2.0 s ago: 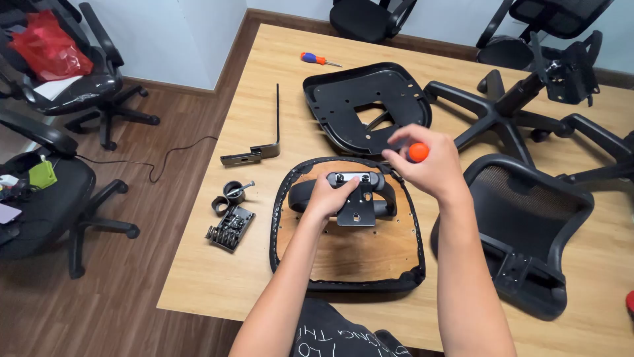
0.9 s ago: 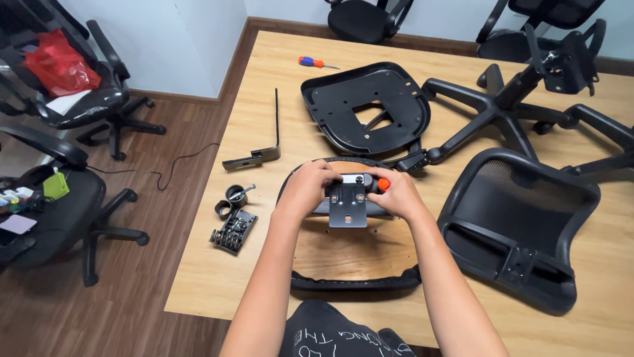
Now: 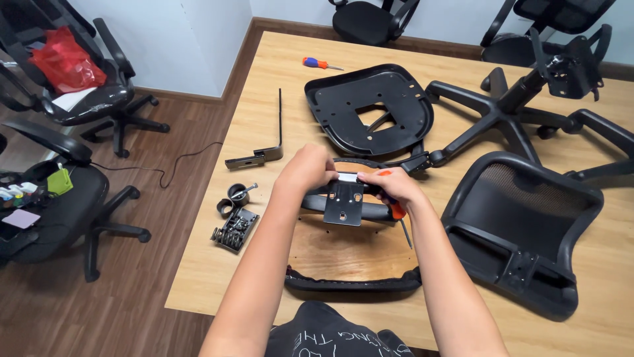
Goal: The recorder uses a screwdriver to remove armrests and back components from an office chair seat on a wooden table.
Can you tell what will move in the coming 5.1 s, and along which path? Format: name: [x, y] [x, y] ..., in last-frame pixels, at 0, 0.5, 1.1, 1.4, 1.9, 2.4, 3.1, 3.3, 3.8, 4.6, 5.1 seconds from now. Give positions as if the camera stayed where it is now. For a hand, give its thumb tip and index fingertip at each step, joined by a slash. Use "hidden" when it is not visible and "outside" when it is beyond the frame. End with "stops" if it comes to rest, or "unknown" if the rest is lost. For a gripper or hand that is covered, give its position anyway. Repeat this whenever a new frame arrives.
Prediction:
large orange and blue screwdriver: [395, 206] [396, 208] [395, 208] [395, 208] [395, 208] [397, 207] [378, 204] [361, 204] [342, 196] [398, 208] [428, 174]
black loop armrest: [349, 200] [353, 201] [352, 201] [352, 201] [351, 201] [352, 201] [325, 202] [310, 200] [292, 194] [333, 203] [344, 211]
black metal mounting plate: [344, 202] [343, 201] [341, 200] [342, 200] [345, 202] [342, 201] [322, 210] [307, 220] [294, 220] [354, 220] [367, 219]
small dark screw: hidden hidden hidden hidden hidden hidden [273, 177] [234, 200] [232, 232] hidden hidden
left hand: [334, 177]/[333, 170] [338, 169]/[332, 169] [335, 173]/[334, 170] [343, 171]/[329, 168] [339, 171]/[334, 166] [333, 166]/[327, 167] [274, 180]/[275, 177] [236, 204]/[232, 200] [231, 235]/[230, 232] [346, 188]/[343, 192] [360, 190]/[358, 193]
right hand: [359, 176]/[366, 186] [360, 175]/[369, 187] [359, 175]/[366, 186] [359, 175]/[367, 187] [359, 175]/[367, 186] [361, 176]/[368, 187] [336, 181]/[348, 189] [315, 186]/[328, 189] [300, 187]/[316, 188] [364, 184]/[369, 188] [426, 126]/[428, 151]

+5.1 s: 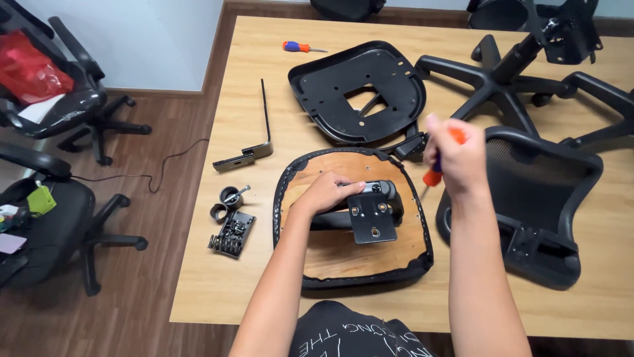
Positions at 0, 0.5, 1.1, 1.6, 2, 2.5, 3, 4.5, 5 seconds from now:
large orange and blue screwdriver: [436, 171] [393, 166] [373, 167] [362, 151] [356, 165] [350, 156] [343, 154] [347, 150] [340, 153]
black loop armrest: [347, 210] [343, 213] [340, 213] [335, 214] stops
black metal mounting plate: [371, 216] [367, 213] [366, 213] [367, 212] [365, 209] [358, 207] [367, 206] [366, 206] [367, 201]
small dark screw: [376, 186] [376, 186] [376, 186] [369, 184] [363, 182] [356, 179] stops
left hand: [363, 188]/[359, 190] [357, 186]/[355, 188] [353, 187]/[351, 187] [354, 185]/[347, 196] [349, 185]/[343, 192] [343, 183]/[343, 187] [349, 178]/[358, 164] stops
right hand: [431, 119]/[434, 145] [400, 124]/[398, 153] [369, 120]/[372, 149] [353, 113]/[350, 125] [354, 118]/[352, 151] [338, 132]/[354, 126] [341, 132]/[334, 131] [333, 140]/[338, 124] [330, 142]/[330, 126]

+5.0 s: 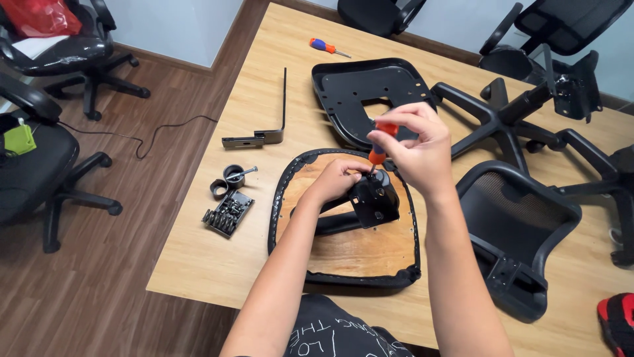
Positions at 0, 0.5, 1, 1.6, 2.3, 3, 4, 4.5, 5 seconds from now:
large orange and blue screwdriver: [380, 146] [380, 141] [380, 142] [381, 144] [378, 141] [374, 141] [395, 133] [408, 198] [403, 203]
right hand: [373, 134]/[377, 118] [380, 128]/[377, 105] [379, 129]/[372, 112] [370, 133]/[375, 117] [364, 133]/[369, 118] [373, 132]/[367, 108] [396, 131]/[406, 86] [374, 173]/[371, 164] [372, 175]/[381, 172]

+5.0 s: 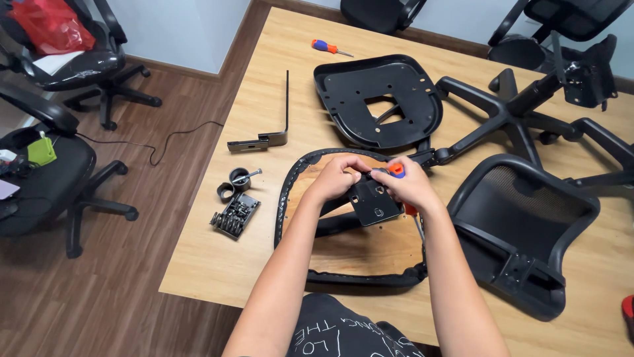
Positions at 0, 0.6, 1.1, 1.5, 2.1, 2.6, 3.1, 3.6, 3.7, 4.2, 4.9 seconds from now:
left hand: [357, 177]/[367, 172] [358, 179]/[380, 169] [363, 183]/[379, 175] [370, 182]/[377, 170] [357, 178]/[384, 170] [364, 175]/[379, 169] [366, 181]/[371, 171] [364, 175]/[385, 164] [371, 178]/[377, 167] [366, 181]/[376, 168] [371, 177]/[376, 168]
right hand: [374, 174]/[384, 170] [375, 180]/[380, 187] [377, 183]/[370, 175] [375, 183]/[370, 176] [376, 183]/[373, 179] [375, 182]/[371, 176] [374, 183]/[369, 175] [376, 182]/[373, 177] stops

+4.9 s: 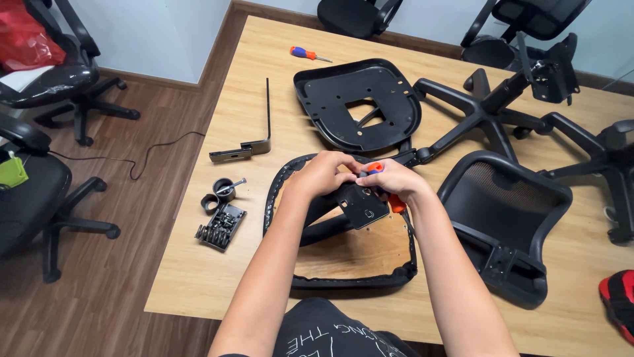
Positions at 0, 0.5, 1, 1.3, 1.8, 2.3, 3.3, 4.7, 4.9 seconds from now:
large orange and blue screwdriver: [394, 200] [393, 200] [394, 200] [393, 199] [382, 195] [375, 192] [391, 198] [405, 235] [409, 231]
black loop armrest: [327, 215] [328, 214] [327, 215] [328, 214] [313, 213] [307, 214] [320, 218] [331, 202] [335, 201]
black metal mounting plate: [364, 206] [363, 204] [362, 204] [362, 203] [344, 199] [329, 199] [354, 201] [388, 227] [392, 226]
small dark screw: hidden hidden [354, 175] [314, 187] [260, 204] [219, 216] hidden hidden hidden
left hand: [354, 179]/[359, 169] [352, 176]/[356, 169] [352, 180]/[356, 172] [356, 172]/[360, 167] [270, 170]/[261, 172] [218, 221]/[217, 216] [336, 217]/[339, 206] [315, 236]/[325, 227] [323, 231]/[330, 223]
right hand: [359, 183]/[357, 180] [356, 181]/[351, 176] [356, 182]/[353, 177] [355, 182]/[354, 179] [346, 180]/[338, 173] [339, 179]/[334, 173] [356, 181]/[351, 166] [392, 219]/[389, 215] [393, 213]/[393, 212]

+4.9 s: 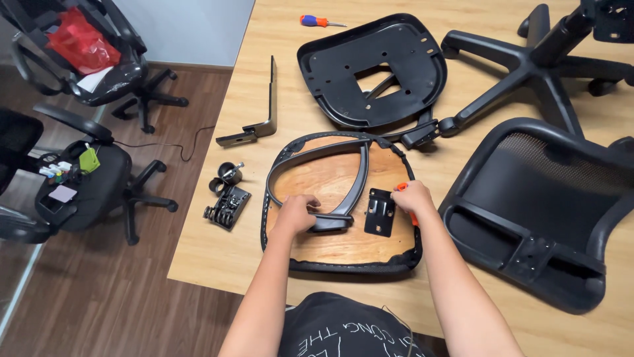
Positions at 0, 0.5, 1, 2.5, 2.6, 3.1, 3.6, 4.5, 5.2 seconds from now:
large orange and blue screwdriver: [412, 214] [420, 191] [435, 153] [486, 106] [491, 99] [462, 71] [379, 61] [330, 128] [302, 141]
black loop armrest with metal plate: [410, 132] [410, 132] [415, 127] [419, 108] [421, 102] [389, 89] [339, 108] [323, 168] [320, 171]
black plastic seat shell: [372, 72] [372, 72] [370, 72] [351, 66] [349, 71] [346, 65] [338, 65] stops
left hand: [308, 216]/[317, 207] [336, 168]/[338, 162] [370, 122]/[366, 118] [339, 117]/[344, 120] [336, 121]/[340, 123] [337, 110]/[338, 108] [394, 134]/[377, 109] [346, 163]/[337, 157] [340, 169]/[333, 165]
right hand: [394, 195]/[396, 193] [410, 159]/[421, 158] [428, 149]/[434, 134] [475, 91]/[480, 93] [478, 85]/[482, 87] [445, 64]/[450, 69] [366, 63]/[367, 63] [339, 76]/[338, 106] [301, 94]/[304, 124]

